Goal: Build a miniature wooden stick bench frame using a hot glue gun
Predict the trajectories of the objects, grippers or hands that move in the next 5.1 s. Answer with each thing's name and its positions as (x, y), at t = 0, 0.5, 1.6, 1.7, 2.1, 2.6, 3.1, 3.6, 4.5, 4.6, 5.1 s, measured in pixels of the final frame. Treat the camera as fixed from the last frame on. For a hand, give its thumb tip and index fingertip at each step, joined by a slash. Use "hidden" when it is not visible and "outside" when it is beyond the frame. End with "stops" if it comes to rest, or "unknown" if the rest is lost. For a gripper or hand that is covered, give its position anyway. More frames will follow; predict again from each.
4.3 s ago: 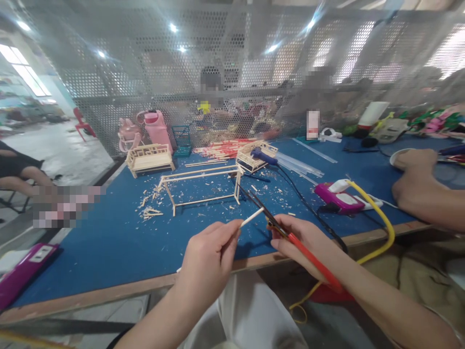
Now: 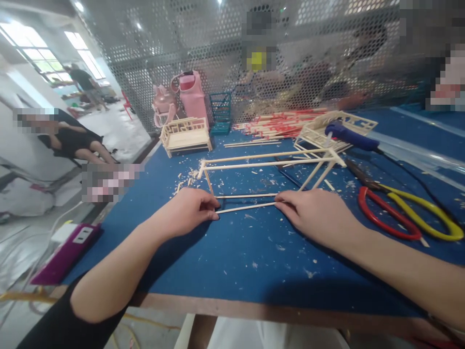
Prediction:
thin wooden stick: (246, 207) (248, 206) (263, 198) (263, 198) (264, 198) (261, 200) (259, 203) (256, 200) (256, 201) (256, 201) (254, 195)
left hand: (217, 216)/(219, 211) (219, 210)/(219, 212) (254, 198)/(253, 203) (253, 198)/(253, 203) (253, 197)/(253, 204) (231, 200)/(232, 203) (219, 204)/(220, 207) (221, 198)/(218, 207) (219, 198)/(218, 206) (218, 198)/(218, 205) (215, 198)/(216, 204)
right hand: (279, 203)/(279, 205) (280, 203)/(279, 207) (309, 202)/(303, 203) (308, 202)/(304, 204) (308, 202)/(304, 203) (303, 198)/(304, 207) (303, 199)/(305, 211) (306, 196)/(303, 203) (305, 196)/(299, 204) (304, 196)/(298, 203) (300, 188)/(291, 191)

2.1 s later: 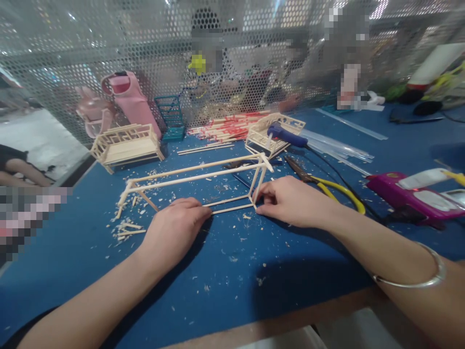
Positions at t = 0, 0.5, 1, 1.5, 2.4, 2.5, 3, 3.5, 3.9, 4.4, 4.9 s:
thin wooden stick: (218, 211) (213, 215) (214, 218) (209, 215) (210, 216) (210, 216) (207, 211) (203, 218) stops
wooden stick bench frame: (202, 188) (207, 188) (216, 188) (208, 196) (210, 198) (211, 198) (209, 203) (201, 198) (202, 198) (209, 199) (203, 197)
left hand: (206, 213)/(210, 218) (177, 224)/(183, 225) (168, 229)/(173, 230) (169, 222)/(171, 230) (167, 222)/(170, 230) (167, 222)/(170, 229) (161, 223)/(167, 228) (164, 232)/(169, 239) (164, 233)/(168, 242) (156, 247)/(163, 239) (156, 240)/(164, 243)
right hand: (258, 208)/(256, 210) (254, 204)/(256, 214) (254, 206)/(257, 217) (256, 203)/(254, 209) (255, 202)/(252, 211) (255, 203)/(251, 210) (250, 195)/(244, 198) (246, 196)/(245, 204) (246, 197)/(245, 203) (247, 198)/(246, 206) (250, 195)/(246, 200)

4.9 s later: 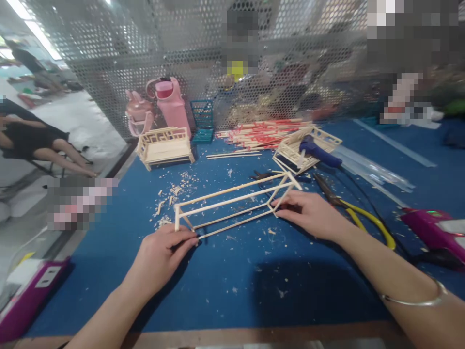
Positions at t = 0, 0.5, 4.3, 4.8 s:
thin wooden stick: (234, 225) (232, 223) hidden (178, 193)
blue hot glue gun: (318, 152) (318, 152) (321, 257) (305, 246)
left hand: (196, 238)/(199, 240) (192, 233)/(193, 232) unknown
right hand: (278, 209)/(273, 211) (318, 171)/(319, 158) (347, 273)/(315, 239) (328, 259)/(303, 234)

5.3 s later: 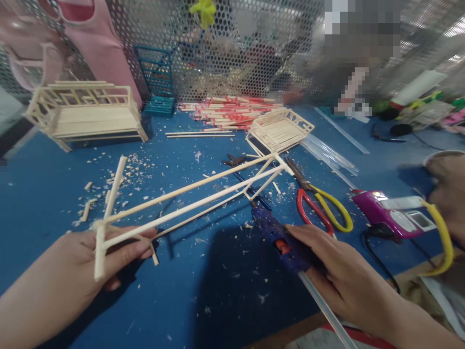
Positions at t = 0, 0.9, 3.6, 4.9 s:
thin wooden stick: (113, 191) (113, 188) (79, 204) (99, 219)
wooden stick bench frame: (198, 202) (196, 197) (189, 192) (141, 231)
blue hot glue gun: (282, 242) (306, 252) hidden (283, 124)
right hand: (307, 254)/(282, 231) (318, 268)/(297, 238) unknown

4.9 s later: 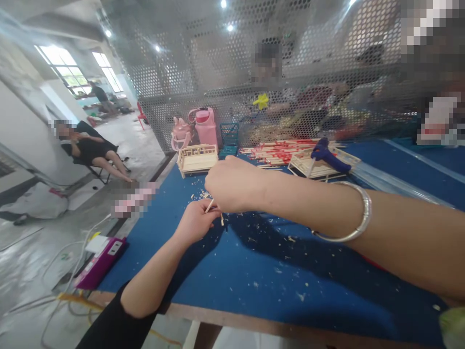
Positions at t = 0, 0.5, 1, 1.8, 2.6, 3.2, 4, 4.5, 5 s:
thin wooden stick: (211, 204) (280, 217) (294, 240) (262, 226) (261, 225) (263, 221) (280, 223) (281, 222) (264, 224)
wooden stick bench frame: (222, 217) (267, 198) (258, 194) (271, 204) (269, 204) (261, 202) (259, 201) (259, 202) (267, 205)
left hand: (220, 213)/(224, 216) (225, 209)/(226, 208) (229, 211)/(226, 212) (228, 218)/(229, 219) (228, 218)/(229, 219) (227, 221)/(220, 223) (275, 222)/(277, 227) (274, 222)/(276, 225) (265, 256)/(266, 257)
right hand: (214, 193)/(218, 197) (327, 207)/(322, 215) (329, 227)/(324, 234) (290, 226)/(283, 229) (290, 225)/(280, 224) (318, 210)/(309, 202) (306, 212)/(299, 216) (305, 214)/(301, 219) (305, 217)/(300, 222)

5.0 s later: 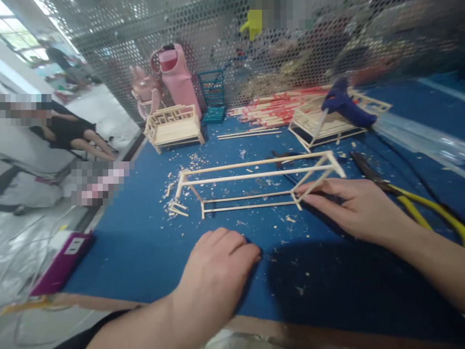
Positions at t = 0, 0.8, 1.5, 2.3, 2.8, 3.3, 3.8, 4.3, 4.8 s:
wooden stick bench frame: (254, 183) (254, 185) (248, 182) (247, 189) stops
left hand: (251, 248)/(253, 247) (201, 210)/(201, 218) (201, 210)/(198, 209) (275, 279)/(298, 272) unknown
right hand: (304, 195)/(297, 200) (300, 200)/(297, 208) (307, 200)/(301, 202) (367, 236)/(342, 209) unknown

